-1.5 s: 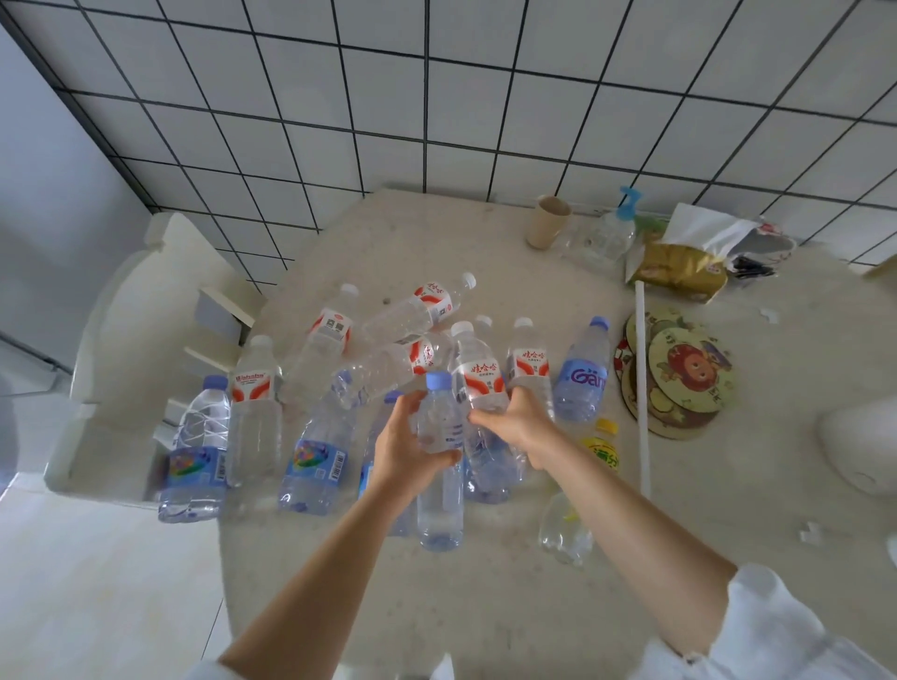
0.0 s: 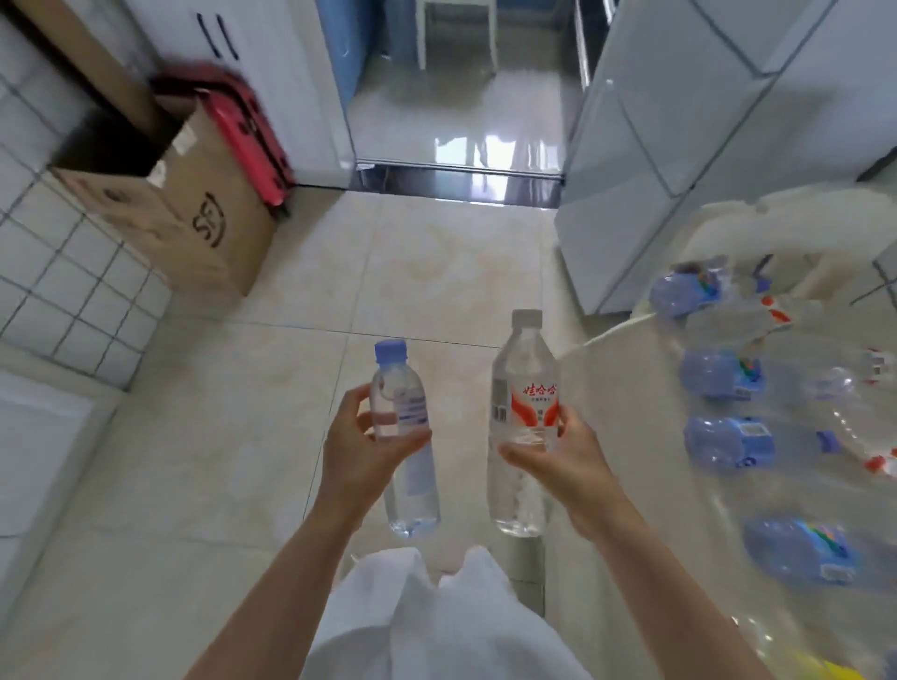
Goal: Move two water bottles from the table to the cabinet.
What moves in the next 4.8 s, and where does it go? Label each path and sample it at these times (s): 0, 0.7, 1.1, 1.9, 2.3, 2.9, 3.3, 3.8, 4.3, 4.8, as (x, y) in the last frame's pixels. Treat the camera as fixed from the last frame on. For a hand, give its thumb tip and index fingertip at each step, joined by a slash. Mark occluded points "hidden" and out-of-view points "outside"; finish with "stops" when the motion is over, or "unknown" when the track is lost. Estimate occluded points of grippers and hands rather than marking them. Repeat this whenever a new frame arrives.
slim blue-capped water bottle: (404, 440) outside outside outside outside outside outside outside outside outside
clear bottle with red and white label: (523, 425) outside outside outside outside outside outside outside outside outside
left hand: (431, 432)/(388, 393) outside outside outside outside outside outside outside outside outside
right hand: (496, 453)/(520, 412) (11, 560)/(27, 495) outside outside outside outside outside outside outside outside

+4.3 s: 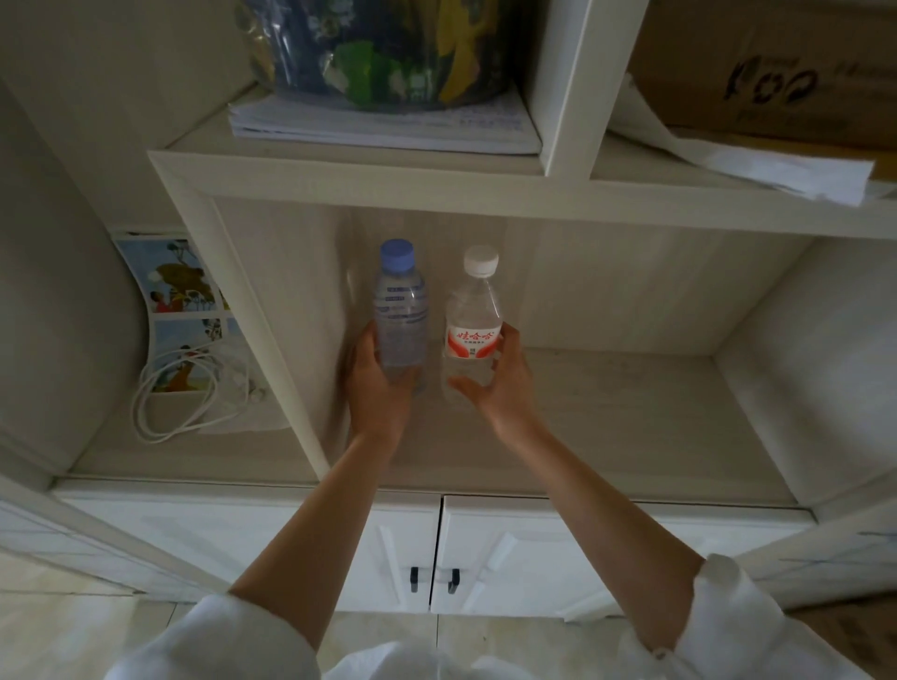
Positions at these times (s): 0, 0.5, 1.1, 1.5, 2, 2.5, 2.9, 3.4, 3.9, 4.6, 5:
slim blue-capped water bottle: (401, 317) (394, 298) (395, 299) (396, 302) (396, 302) (396, 302) (396, 302) hidden hidden hidden hidden
clear bottle with red and white label: (472, 331) (459, 306) (457, 303) (461, 306) (461, 306) (461, 306) (461, 306) hidden hidden hidden hidden
left hand: (419, 360)/(384, 321) (418, 339)/(379, 300) (417, 361)/(382, 327) (406, 413)/(396, 379) (426, 549)/(438, 521) outside/(323, 651) outside unknown
right hand: (448, 380)/(489, 329) (439, 357)/(481, 304) (450, 350)/(482, 324) (480, 397)/(493, 371) (517, 555)/(528, 524) (402, 656)/(416, 612) outside outside unknown

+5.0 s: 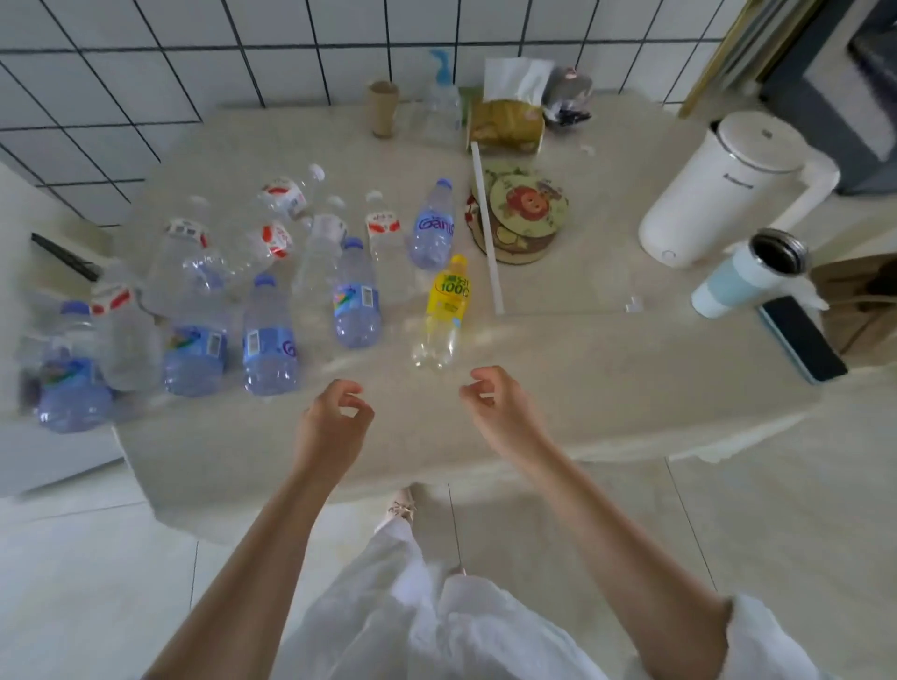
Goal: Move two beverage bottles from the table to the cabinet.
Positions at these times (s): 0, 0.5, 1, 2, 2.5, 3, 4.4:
blue-label water bottle: (356, 294) (356, 290) (358, 290) (361, 308) (380, 349) (415, 418) outside
yellow-label drink bottle: (443, 313) (445, 311) (446, 319) (467, 317) (472, 367) (488, 521) outside
left hand: (362, 410)/(364, 394) (357, 289)/(333, 279) (382, 306)/(336, 272) (395, 310)/(368, 305) (403, 372)/(375, 343) (425, 457)/(410, 413) outside
right hand: (462, 388)/(471, 376) (430, 302)/(455, 313) (423, 304)/(460, 310) (440, 307)/(460, 310) (439, 361)/(473, 354) (451, 507)/(494, 508) outside

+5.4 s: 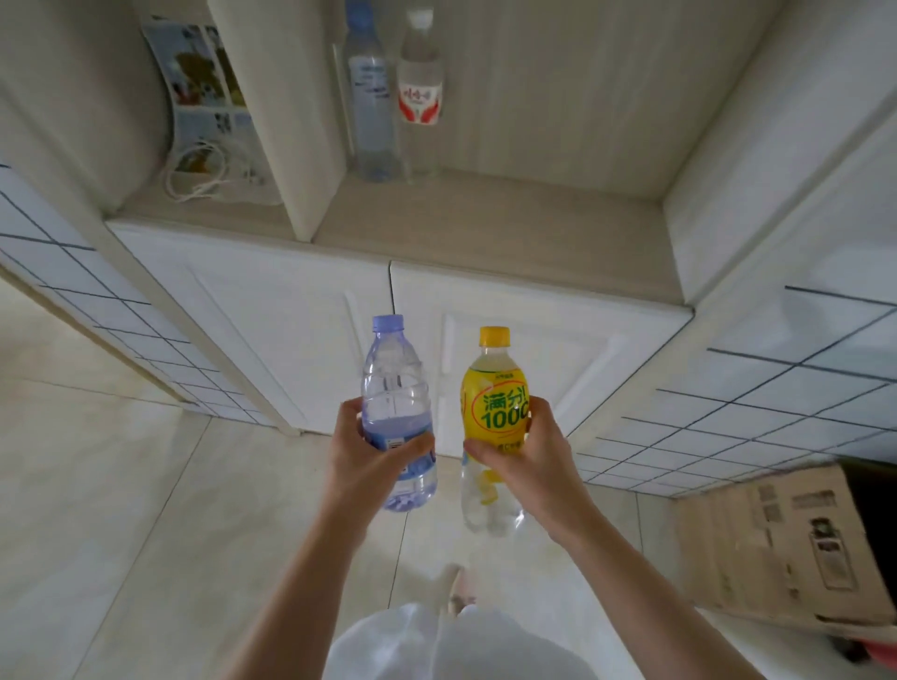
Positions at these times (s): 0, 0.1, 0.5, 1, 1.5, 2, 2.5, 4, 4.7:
blue-label water bottle: (398, 415) (408, 373) (419, 218) (444, 150) (441, 171) (451, 154) (475, 126) (477, 115) (477, 115)
yellow-label drink bottle: (495, 429) (504, 378) (504, 209) (511, 148) (512, 164) (514, 157) (531, 129) (541, 111) (541, 111)
left hand: (431, 446)/(386, 410) (435, 408)/(394, 374) (449, 261)/(409, 225) (471, 199)/(430, 153) (466, 214)/(428, 170) (474, 206)/(437, 167) (491, 176)/(461, 140) (449, 187)/(445, 165) (389, 442)/(387, 421)
right hand: (465, 441)/(501, 407) (474, 397)/(510, 365) (474, 233)/(513, 215) (482, 184)/(528, 149) (482, 204)/(526, 169) (484, 215)/(521, 178) (502, 185)/(540, 157) (509, 221)/(537, 198) (468, 378)/(459, 357)

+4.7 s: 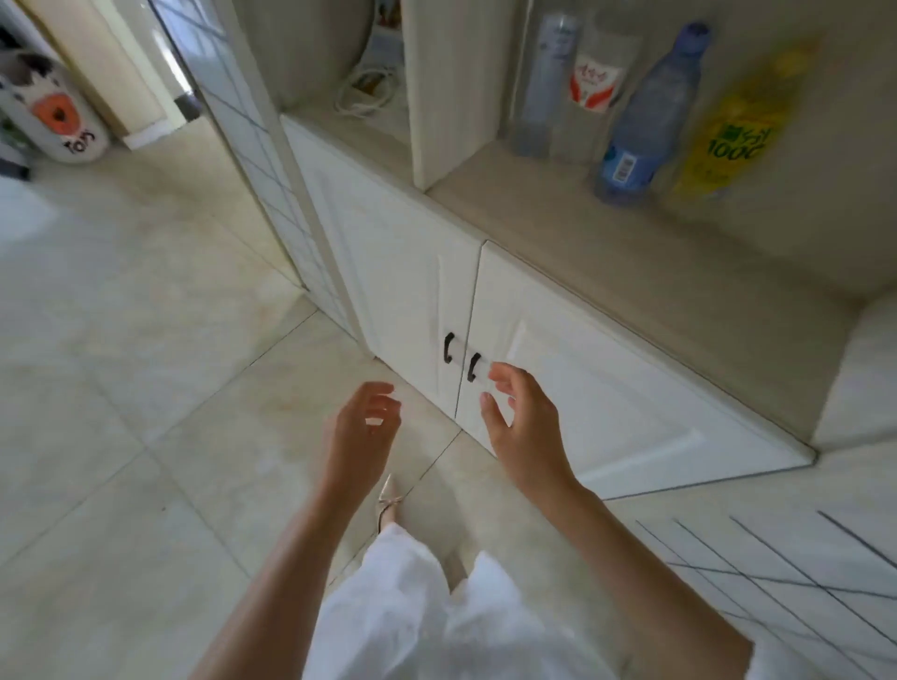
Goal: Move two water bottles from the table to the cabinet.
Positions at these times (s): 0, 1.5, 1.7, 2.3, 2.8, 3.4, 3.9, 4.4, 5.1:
left hand: (387, 415)/(394, 394) outside outside unknown
right hand: (487, 395)/(491, 370) outside outside unknown

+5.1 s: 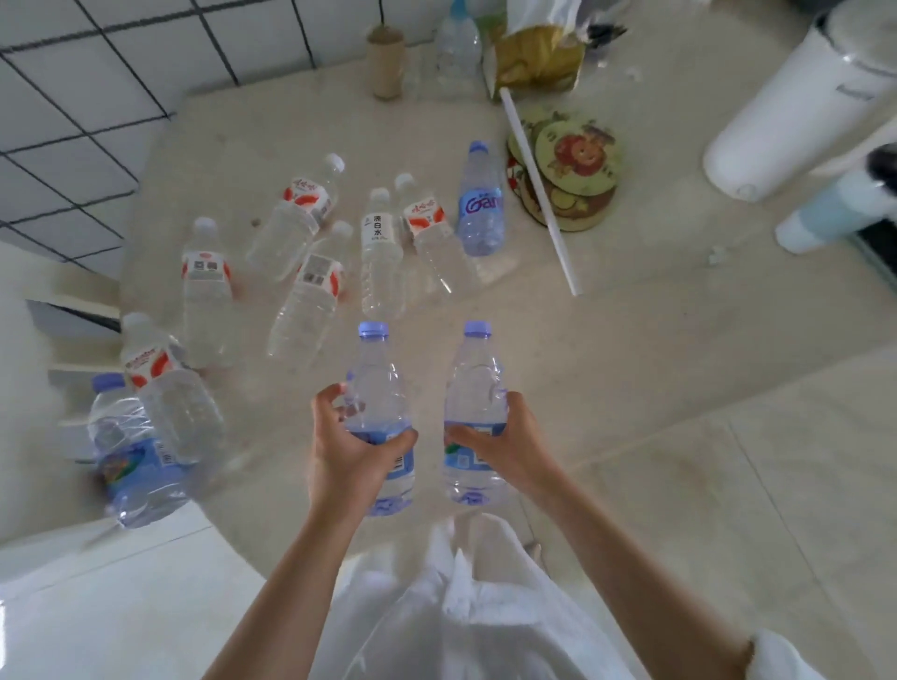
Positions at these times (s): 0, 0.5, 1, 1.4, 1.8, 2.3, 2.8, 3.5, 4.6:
blue-label water bottle: (378, 419) (642, 508) (877, 609) outside outside outside outside hidden hidden
blue-label water bottle: (475, 414) (753, 565) outside outside outside outside outside hidden hidden
left hand: (418, 432)/(355, 390) (688, 553)/(641, 473) outside outside outside outside outside unknown
right hand: (446, 431)/(480, 406) (750, 596)/(767, 559) outside outside outside outside outside unknown

